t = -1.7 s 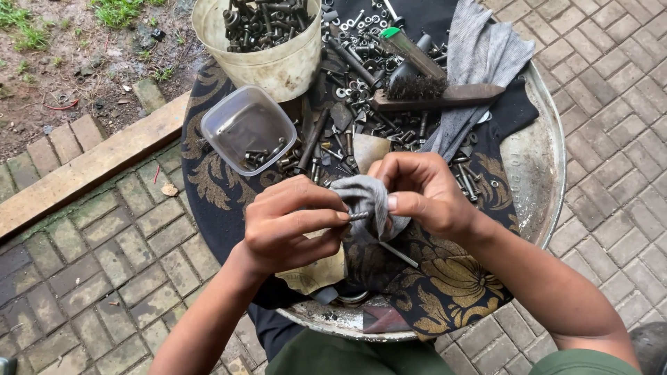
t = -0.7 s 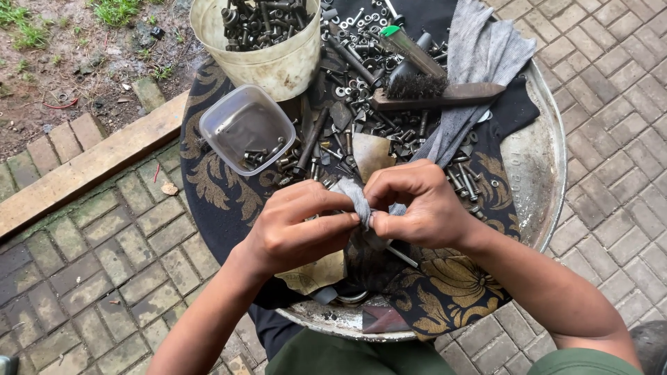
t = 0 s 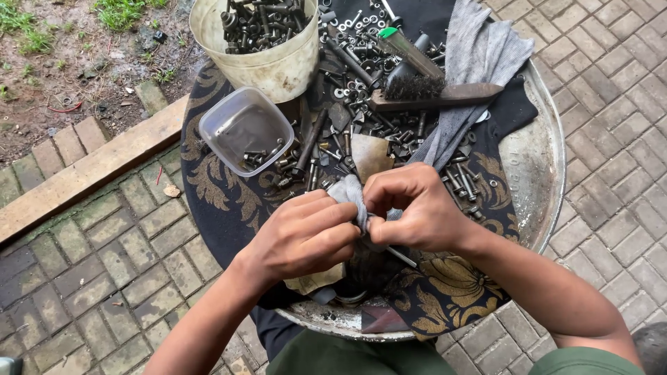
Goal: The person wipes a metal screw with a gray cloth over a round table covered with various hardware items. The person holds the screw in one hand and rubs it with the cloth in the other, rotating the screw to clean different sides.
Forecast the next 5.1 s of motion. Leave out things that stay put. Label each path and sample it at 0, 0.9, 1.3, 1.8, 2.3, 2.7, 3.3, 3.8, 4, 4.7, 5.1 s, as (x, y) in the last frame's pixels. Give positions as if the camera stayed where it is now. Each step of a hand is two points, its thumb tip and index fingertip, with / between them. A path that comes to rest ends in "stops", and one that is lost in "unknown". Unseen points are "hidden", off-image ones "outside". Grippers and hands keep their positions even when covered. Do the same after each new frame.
small gray cloth: (350, 198) (357, 196) (358, 197) (345, 190) (398, 162) (400, 160) (360, 210) (350, 205) (349, 201) (348, 207) (350, 210)
metal screw: hidden (352, 220) hidden hidden hidden hidden (345, 217) stops
left hand: (353, 229)/(354, 233) (349, 217)/(340, 226) (346, 215)/(337, 231) (364, 237)/(355, 246) (350, 260)/(344, 242) (342, 257)/(338, 251) (348, 218)/(350, 212) (345, 216)/(339, 209) (345, 214)/(344, 213) (336, 216)/(336, 228) (334, 213)/(334, 229)
right hand: (361, 221)/(362, 221) (363, 212)/(379, 219) (362, 208)/(378, 215) (355, 210)/(363, 212) (425, 125)/(422, 125) (431, 125)/(425, 123) (369, 203)/(367, 207) (358, 214)/(358, 215) (356, 218)/(358, 214) (356, 210)/(358, 211) (354, 220)/(357, 212)

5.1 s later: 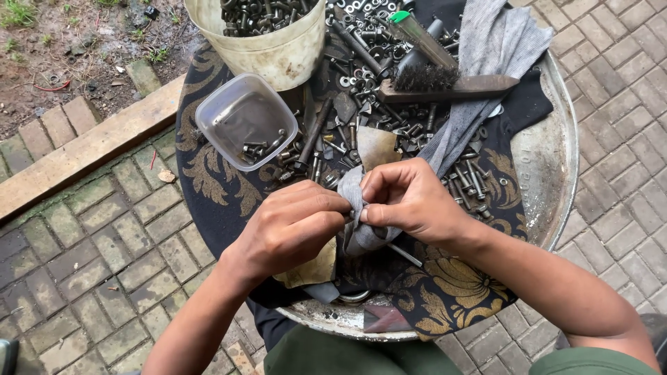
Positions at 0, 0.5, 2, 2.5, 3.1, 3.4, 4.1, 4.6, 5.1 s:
small gray cloth: (356, 206) (353, 202) (374, 214) (377, 194) (361, 214) (392, 208) (384, 223) (363, 207) (356, 210)
metal screw: (349, 217) (348, 217) (337, 200) (342, 211) (349, 229) (343, 210) (334, 219) (344, 228) (350, 231)
left hand: (343, 213)/(341, 229) (344, 209)/(339, 227) (343, 201)/(348, 191) (341, 215)/(342, 197) (351, 235)/(347, 229) (337, 221)/(345, 212) (337, 225)/(324, 213) (347, 227)/(337, 233) (352, 231)/(346, 238)
right hand: (361, 217)/(364, 209) (358, 215)/(359, 206) (380, 184)/(366, 193) (392, 189)/(386, 179) (365, 191)/(358, 190) (414, 151)/(402, 184) (376, 202)/(384, 211) (365, 233)/(366, 230) (367, 225)/(365, 230)

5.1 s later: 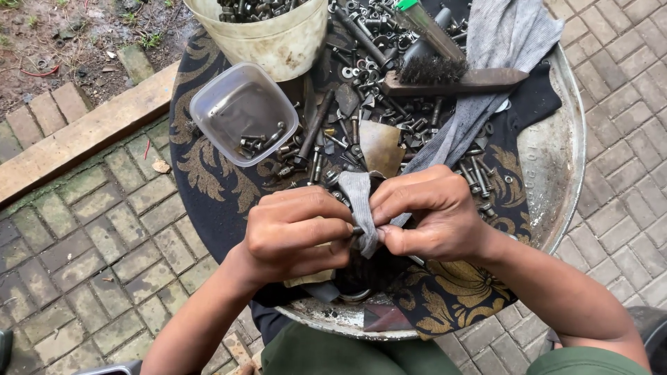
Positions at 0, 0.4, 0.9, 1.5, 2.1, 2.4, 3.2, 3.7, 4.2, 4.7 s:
small gray cloth: (361, 208) (360, 208) (371, 209) (355, 208) (355, 208) (369, 209) (371, 207) (367, 216) (375, 233) (368, 228)
metal screw: (355, 231) (361, 230) (366, 240) (369, 244) (373, 247) (366, 241) (362, 239) (362, 243) (365, 253) (361, 251)
left hand: (357, 231)/(352, 239) (359, 237)/(352, 241) (356, 249)/(352, 252) (361, 242)/(355, 246) (364, 259)/(352, 261) (353, 254)/(348, 254) (362, 241)/(354, 249) (361, 245)/(355, 253) (362, 263)/(357, 263) (362, 262)/(352, 265)
right hand: (373, 224)/(370, 230) (374, 217)/(372, 222) (375, 199)/(369, 202) (368, 236)/(366, 231) (367, 220)/(367, 220) (394, 204)/(385, 204) (389, 227)/(381, 235) (373, 233)/(372, 230) (374, 255)/(375, 247) (374, 250)/(370, 248)

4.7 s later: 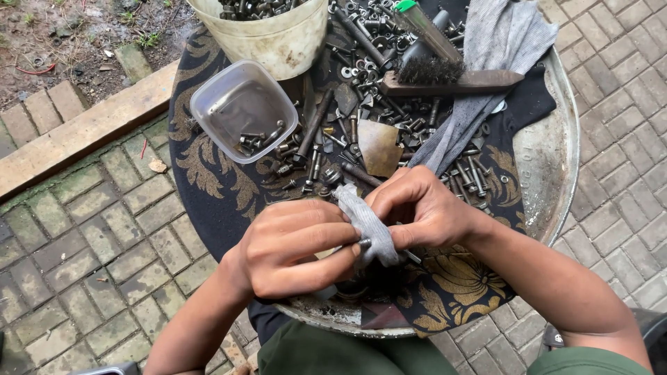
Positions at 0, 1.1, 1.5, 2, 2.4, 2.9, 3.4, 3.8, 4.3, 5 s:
small gray cloth: (369, 223) (432, 202) (450, 168) (441, 180) (438, 185) (444, 184) (444, 184) (456, 184) stops
metal screw: (363, 244) (424, 127) (425, 156) (399, 170) (402, 174) (407, 179) (410, 184) (415, 179) stops
left hand: (363, 255)/(353, 259) (412, 146)/(416, 136) (408, 161)/(416, 160) (389, 160)/(407, 159) (398, 168)/(409, 162) (403, 188)/(405, 167) (399, 190)/(411, 172) (408, 186)/(413, 168) (411, 182)/(414, 165) (406, 172)/(409, 165)
right hand: (375, 244)/(370, 242) (391, 157)/(402, 157) (398, 175)/(403, 151) (443, 159)/(416, 157) (472, 147)/(415, 153) (469, 155)/(412, 155) (465, 155)/(401, 159) (440, 184)/(429, 153) (487, 151)/(411, 147) (483, 152)/(411, 156)

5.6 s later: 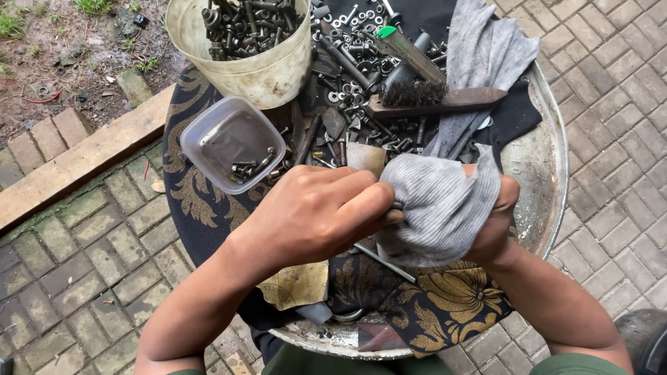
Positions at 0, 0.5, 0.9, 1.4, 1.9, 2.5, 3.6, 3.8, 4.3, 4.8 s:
small gray cloth: (438, 208) (445, 209) (440, 205) (431, 210) (433, 209) (452, 198) (434, 214) (432, 213) (435, 216) (434, 219)
left hand: (399, 211)/(370, 204) (385, 199)/(363, 201) (383, 203)/(368, 196) (392, 211)/(371, 200) (400, 223)/(372, 212) (402, 230)/(381, 211) (397, 236)/(388, 212) (392, 235)/(390, 215) (388, 229)/(390, 221) (402, 235)/(386, 215)
right hand: (454, 190)/(417, 190) (439, 186)/(402, 184) (523, 183)/(406, 161) (465, 193)/(386, 175) (452, 173)/(405, 181) (397, 214)/(414, 190) (451, 176)/(385, 185) (452, 180)/(384, 189) (455, 185)/(391, 188) (455, 191)/(397, 201)

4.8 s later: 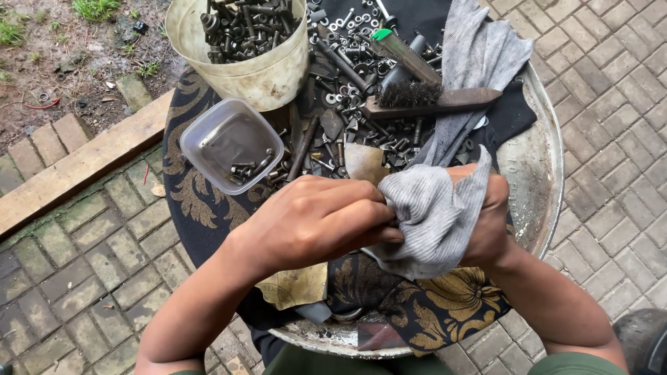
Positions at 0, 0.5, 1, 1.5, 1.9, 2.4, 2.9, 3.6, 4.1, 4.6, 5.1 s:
small gray cloth: (431, 217) (437, 220) (444, 220) (445, 222) (448, 220) (442, 215) (444, 211) (439, 211) (442, 212) (445, 202) (406, 188)
metal screw: hidden hidden hidden hidden (402, 227) (394, 221) (404, 212) (398, 213) (393, 218) (388, 187) (358, 138)
left hand: (399, 232)/(384, 212) (397, 226)/(375, 215) (401, 232)/(370, 229) (399, 227)/(371, 232) (394, 236)/(371, 232) (392, 234)/(386, 215) (392, 214)/(390, 200) (388, 224)/(381, 204) (379, 223)/(375, 203) (381, 191)/(380, 171) (354, 147)/(351, 137)
right hand: (451, 188)/(395, 200) (419, 216)/(442, 233) (449, 201)/(465, 217) (500, 212)/(458, 214) (448, 193)/(415, 188) (505, 176)/(399, 180) (421, 191)/(440, 169) (428, 215)/(401, 193) (423, 219)/(411, 187) (505, 164)/(451, 170) (440, 199)/(452, 182)

